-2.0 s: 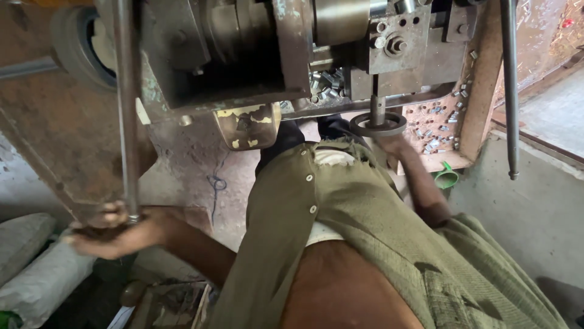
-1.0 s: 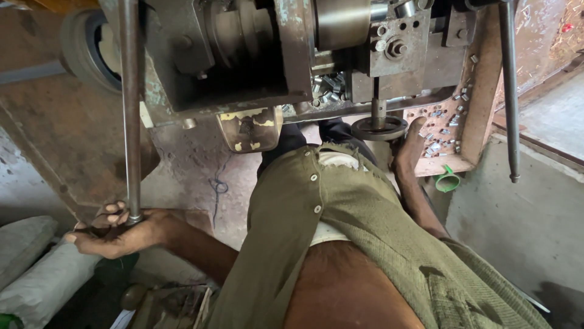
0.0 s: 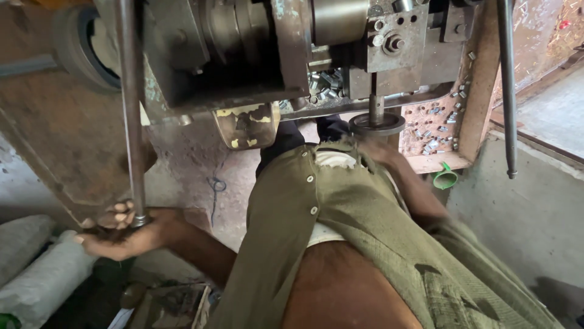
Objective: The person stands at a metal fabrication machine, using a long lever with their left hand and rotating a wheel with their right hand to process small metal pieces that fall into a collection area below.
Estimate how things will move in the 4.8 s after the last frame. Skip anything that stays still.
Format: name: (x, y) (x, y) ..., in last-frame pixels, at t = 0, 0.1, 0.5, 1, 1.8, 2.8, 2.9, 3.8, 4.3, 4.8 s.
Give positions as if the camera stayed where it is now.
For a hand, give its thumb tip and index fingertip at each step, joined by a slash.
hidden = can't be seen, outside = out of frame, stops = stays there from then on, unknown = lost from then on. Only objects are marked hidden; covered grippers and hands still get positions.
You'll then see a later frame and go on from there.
left hand: (105, 241)/(71, 238) (130, 214)/(93, 242) (66, 240)/(84, 220) (66, 243)/(85, 224) (69, 242)/(84, 220) (61, 239)/(76, 218) (62, 241)/(77, 221) (67, 244)/(81, 223) (73, 244)/(77, 219) (120, 219)/(85, 241)
right hand: (354, 141)/(354, 137) (365, 131)/(355, 126) (380, 145)/(374, 145) (409, 122)/(379, 125) (375, 129)/(366, 134) (362, 145)/(358, 128) (381, 141)/(373, 132) (424, 119)/(400, 141) (361, 129)/(362, 127) (371, 132)/(363, 128)

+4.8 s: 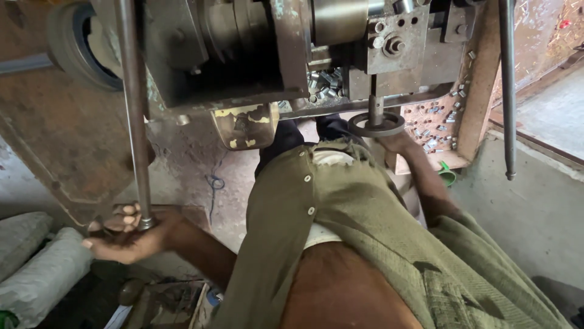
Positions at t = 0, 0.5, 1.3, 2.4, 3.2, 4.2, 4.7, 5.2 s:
long metal lever: (136, 111) (127, 115) (121, 111) (132, 106) (122, 105) (123, 103) (133, 109) (120, 107)
left hand: (119, 217)/(83, 239) (74, 248)/(77, 223) (95, 236)/(67, 225) (114, 226)/(96, 227) (64, 245)/(76, 220) (70, 242)/(73, 216) (126, 207)/(90, 242) (64, 245)/(77, 223)
right hand: (371, 130)/(363, 126) (395, 129)/(390, 120) (421, 116)/(394, 136) (367, 127)/(354, 122) (403, 124)/(377, 128) (357, 127)/(356, 129) (362, 133)/(361, 126) (384, 133)/(381, 125)

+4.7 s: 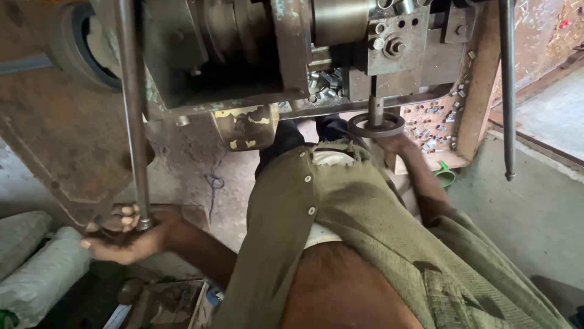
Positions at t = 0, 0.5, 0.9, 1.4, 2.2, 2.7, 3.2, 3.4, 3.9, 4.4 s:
long metal lever: (134, 111) (121, 109) (125, 109) (123, 109) (130, 117) (128, 119) (120, 112) (126, 111) stops
left hand: (128, 209)/(92, 245) (66, 247)/(79, 225) (68, 247)/(81, 222) (66, 244)/(80, 222) (93, 234)/(66, 234) (101, 221)/(62, 248) (104, 231)/(64, 245) (75, 248)/(65, 224) (83, 252)/(63, 230) (73, 248)/(77, 220)
right hand: (363, 133)/(362, 126) (385, 133)/(381, 124) (406, 126)/(385, 131) (426, 118)/(400, 137) (383, 143)/(378, 153) (367, 138)/(367, 128) (358, 140)/(356, 138) (416, 124)/(388, 126) (424, 117)/(397, 138) (364, 123)/(362, 123)

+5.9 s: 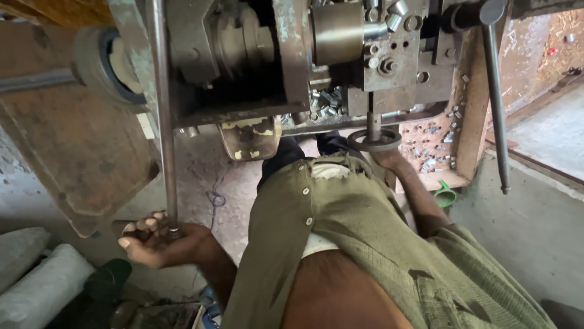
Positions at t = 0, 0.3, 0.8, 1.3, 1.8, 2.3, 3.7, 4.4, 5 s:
long metal lever: (165, 117) (159, 116) (140, 114) (141, 114) (140, 113) (139, 110) (136, 114) stops
left hand: (157, 215)/(126, 239) (142, 228)/(115, 240) (77, 256)/(91, 229) (82, 253)/(92, 230) (80, 251)/(88, 228) (81, 247)/(89, 224) (84, 256)/(79, 238) (80, 258)/(91, 232) (108, 231)/(75, 243)
right hand: (364, 145)/(360, 140) (350, 145)/(355, 145) (392, 149)/(384, 145) (415, 133)/(388, 135) (420, 134)/(399, 156) (354, 153)/(352, 155) (364, 156)/(359, 151) (417, 133)/(396, 156) (391, 146)/(383, 143)

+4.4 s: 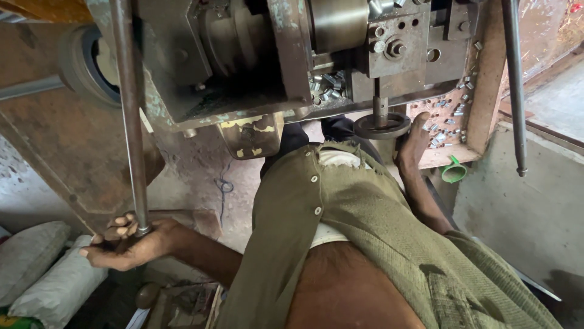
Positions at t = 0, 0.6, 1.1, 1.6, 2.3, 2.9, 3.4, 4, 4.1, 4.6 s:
long metal lever: (132, 113) (132, 116) (145, 119) (130, 117) (132, 116) (130, 118) (137, 119) (129, 117) stops
left hand: (89, 260)/(98, 234) (114, 233)/(82, 248) (113, 255)/(107, 242) (90, 260)/(91, 238) (88, 258)/(107, 237) (97, 256)/(89, 239) (132, 223)/(99, 251) (82, 255)/(102, 234) stops
right hand: (428, 115)/(405, 140) (400, 130)/(391, 126) (366, 131)/(359, 126) (374, 127)/(374, 119) (427, 117)/(405, 141) (350, 141)/(344, 134) (364, 136)/(355, 129) (390, 141)/(383, 136) (383, 134)/(382, 122) (425, 119)/(390, 129)

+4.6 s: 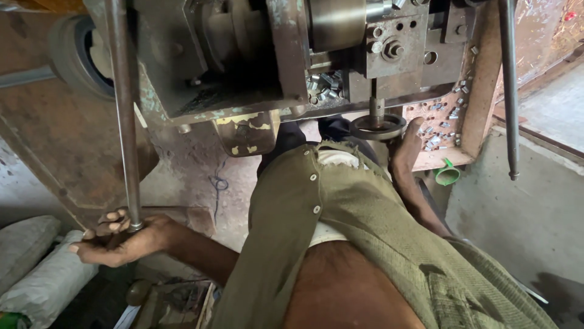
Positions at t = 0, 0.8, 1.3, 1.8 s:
long metal lever: (126, 113) (127, 113) (133, 114) (147, 112)
left hand: (77, 252)/(95, 232) (79, 250)/(93, 229) (93, 250)/(80, 240) (125, 235)/(112, 232)
right hand: (423, 120)/(389, 129) (360, 139)/(359, 140) (362, 134)/(359, 130) (357, 130)/(356, 126)

